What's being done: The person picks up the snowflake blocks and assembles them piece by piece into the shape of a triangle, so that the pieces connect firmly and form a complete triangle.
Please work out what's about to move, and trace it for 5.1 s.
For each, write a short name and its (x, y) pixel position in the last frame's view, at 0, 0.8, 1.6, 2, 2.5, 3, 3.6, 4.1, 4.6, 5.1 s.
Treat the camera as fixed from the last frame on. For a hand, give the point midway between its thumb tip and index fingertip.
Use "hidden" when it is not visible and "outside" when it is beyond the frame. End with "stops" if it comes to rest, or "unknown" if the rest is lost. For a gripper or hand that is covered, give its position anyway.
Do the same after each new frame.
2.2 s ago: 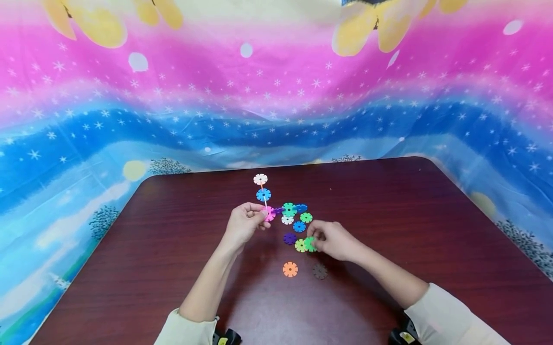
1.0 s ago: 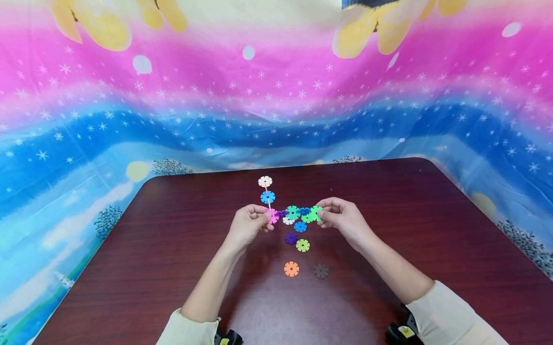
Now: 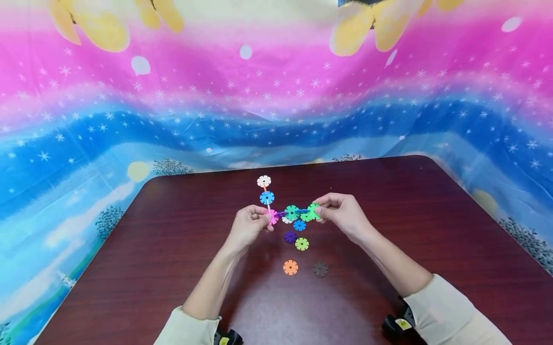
multicolored snowflake block chain: (274, 217) (277, 220) (293, 220) (259, 211) (246, 211) (243, 211) (243, 213) (251, 216) (252, 217) (253, 220)
green snowflake block: (314, 212) (315, 217) (311, 216) (307, 218) (295, 213) (291, 211) (293, 214) (299, 224) (300, 227) (303, 226)
brown snowflake block: (321, 269) (321, 269) (321, 269) (321, 269) (321, 269) (321, 269) (320, 269) (318, 231) (315, 224) (315, 224)
left hand: (273, 216) (276, 219) (294, 206) (301, 221) (288, 218) (285, 216) (287, 219) (293, 228) stops
right hand: (318, 208) (318, 212) (314, 212) (311, 213) (319, 241) (323, 269) (325, 266) (325, 231) (322, 224) (321, 226)

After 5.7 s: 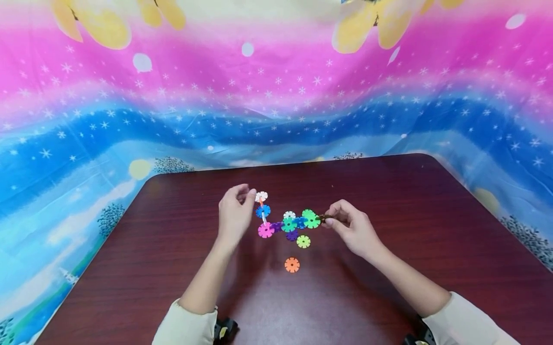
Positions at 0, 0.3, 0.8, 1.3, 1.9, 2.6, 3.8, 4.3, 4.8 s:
multicolored snowflake block chain: (267, 229) (270, 241) (267, 223) (245, 205) (248, 206) (261, 211) (292, 227) stops
green snowflake block: (311, 220) (313, 223) (297, 201) (267, 181) (272, 184) (289, 193) hidden hidden hidden
brown snowflake block: (323, 218) (324, 218) (307, 198) (273, 177) (277, 181) (294, 190) hidden hidden hidden
green snowflake block: (308, 213) (308, 213) (308, 213) (308, 213) (309, 216) (314, 206) (301, 206) (299, 207) (296, 206)
left hand: (257, 188) (258, 201) (246, 195) (230, 191) (235, 191) (252, 194) (293, 213) stops
right hand: (330, 220) (331, 220) (325, 206) (312, 212) (315, 215) (321, 204) (308, 205) (305, 206) (304, 208)

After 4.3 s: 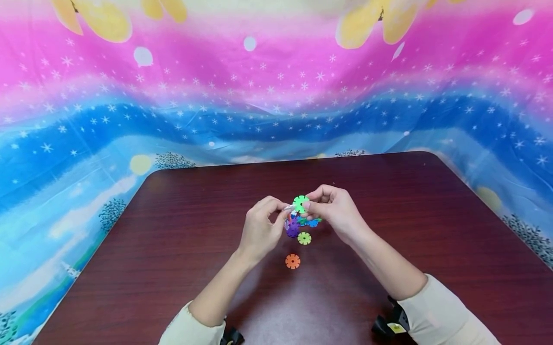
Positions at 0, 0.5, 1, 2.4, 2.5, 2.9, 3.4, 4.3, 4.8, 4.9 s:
multicolored snowflake block chain: (292, 223) (291, 224) (276, 216) (268, 214) (268, 214) (272, 217) (282, 224) stops
green snowflake block: hidden hidden hidden (297, 204) (297, 204) (305, 212) (316, 223) (317, 234) (317, 230) (315, 227)
green snowflake block: (301, 204) (298, 203) (281, 195) (270, 191) (270, 191) (276, 194) (290, 201) stops
yellow-green snowflake block: (304, 239) (304, 239) (304, 239) (305, 239) (305, 238) (305, 217) (310, 201) (305, 203) (304, 201) (303, 200)
left hand: (294, 211) (291, 209) (276, 202) (265, 198) (266, 198) (271, 201) (284, 206) stops
right hand: (306, 204) (305, 206) (303, 223) (309, 238) (309, 235) (311, 216) (317, 202) (311, 205) (312, 197) (313, 197)

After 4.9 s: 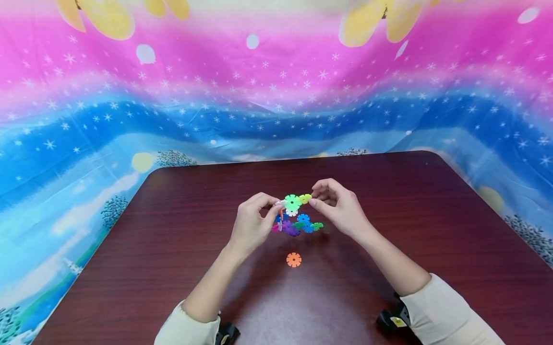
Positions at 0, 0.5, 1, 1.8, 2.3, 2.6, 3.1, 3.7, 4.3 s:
multicolored snowflake block chain: (283, 227) (272, 220) (266, 219) (268, 221) (269, 221) (272, 224) (276, 226) stops
green snowflake block: (317, 226) (299, 205) (292, 203) (294, 207) (297, 209) (302, 214) (311, 223) (313, 226) (310, 229)
green snowflake block: (292, 202) (274, 191) (266, 189) (269, 191) (272, 192) (276, 195) (285, 199) (289, 203) (287, 205)
yellow-green snowflake block: (305, 198) (283, 182) (275, 181) (279, 182) (281, 185) (287, 189) (297, 196) (301, 200) (299, 203)
orange snowflake block: (294, 260) (294, 260) (294, 260) (294, 259) (295, 258) (298, 237) (313, 202) (314, 199) (311, 203)
left hand: (286, 206) (270, 198) (264, 196) (266, 197) (268, 199) (272, 201) (279, 204) stops
right hand: (315, 196) (301, 226) (295, 259) (298, 261) (300, 255) (303, 236) (318, 201) (320, 196) (316, 200)

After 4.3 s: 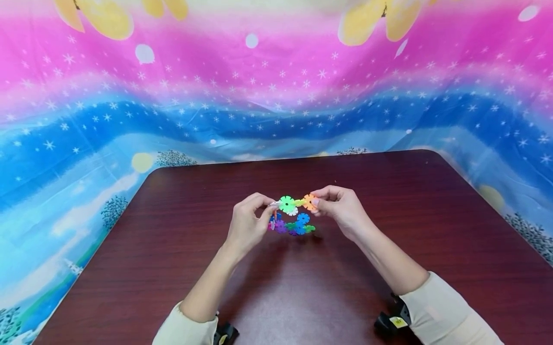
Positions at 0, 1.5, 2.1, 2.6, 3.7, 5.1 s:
multicolored snowflake block chain: (276, 225) (282, 233) (256, 238) (248, 238) (257, 242) (266, 247)
green snowflake block: (309, 228) (310, 231) (289, 236) (282, 235) (291, 240) (299, 248)
brown snowflake block: hidden hidden (298, 240) (291, 238) (301, 246) (310, 255)
green snowflake block: (287, 204) (278, 210) (249, 212) (241, 211) (255, 213) (263, 216)
yellow-green snowflake block: (299, 202) (289, 206) (262, 205) (254, 205) (268, 208) (277, 213)
orange snowflake block: (310, 202) (301, 205) (273, 204) (265, 203) (279, 207) (289, 213)
blue snowflake block: (303, 218) (303, 218) (303, 218) (302, 219) (307, 205) (302, 207)
left hand: (281, 207) (297, 208) (268, 209) (259, 208) (273, 212) (284, 217)
right hand: (315, 199) (305, 201) (303, 210) (306, 220) (313, 205) (308, 210)

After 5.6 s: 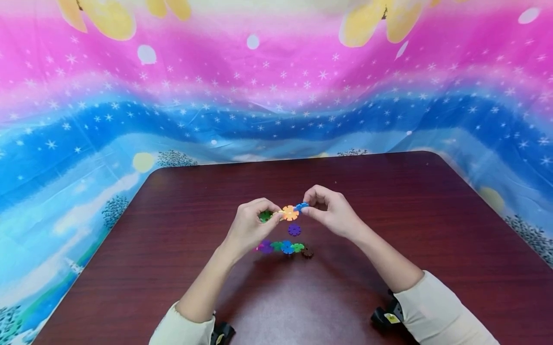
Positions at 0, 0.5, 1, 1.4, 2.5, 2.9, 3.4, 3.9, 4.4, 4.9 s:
multicolored snowflake block chain: (265, 246) (250, 244) (237, 243) (235, 244) (240, 246) (242, 246) (248, 247) (252, 248) stops
green snowflake block: (298, 247) (284, 241) (271, 239) (268, 240) (273, 243) (274, 244) (280, 245) (285, 247) stops
brown snowflake block: (308, 253) (293, 247) (281, 245) (278, 245) (282, 247) (284, 247) (289, 248) (294, 250) stops
green snowflake block: (264, 216) (247, 213) (230, 212) (229, 214) (236, 216) (239, 216) (246, 217) (252, 218) stops
yellow-green snowflake block: (278, 213) (261, 208) (245, 207) (243, 209) (250, 211) (253, 212) (260, 213) (265, 215) stops
orange snowflake block: (289, 213) (271, 208) (256, 206) (253, 208) (261, 210) (263, 211) (270, 213) (276, 214) stops
blue snowflake block: (302, 206) (283, 201) (268, 201) (265, 202) (272, 204) (275, 205) (282, 207) (289, 209) stops
purple snowflake block: (295, 230) (295, 230) (295, 230) (292, 230) (293, 230) (296, 223) (302, 208) stops
left hand: (285, 216) (267, 212) (252, 211) (249, 213) (256, 214) (258, 214) (266, 217) (271, 218) stops
right hand: (307, 207) (303, 210) (296, 229) (296, 231) (298, 229) (301, 221) (308, 208) stops

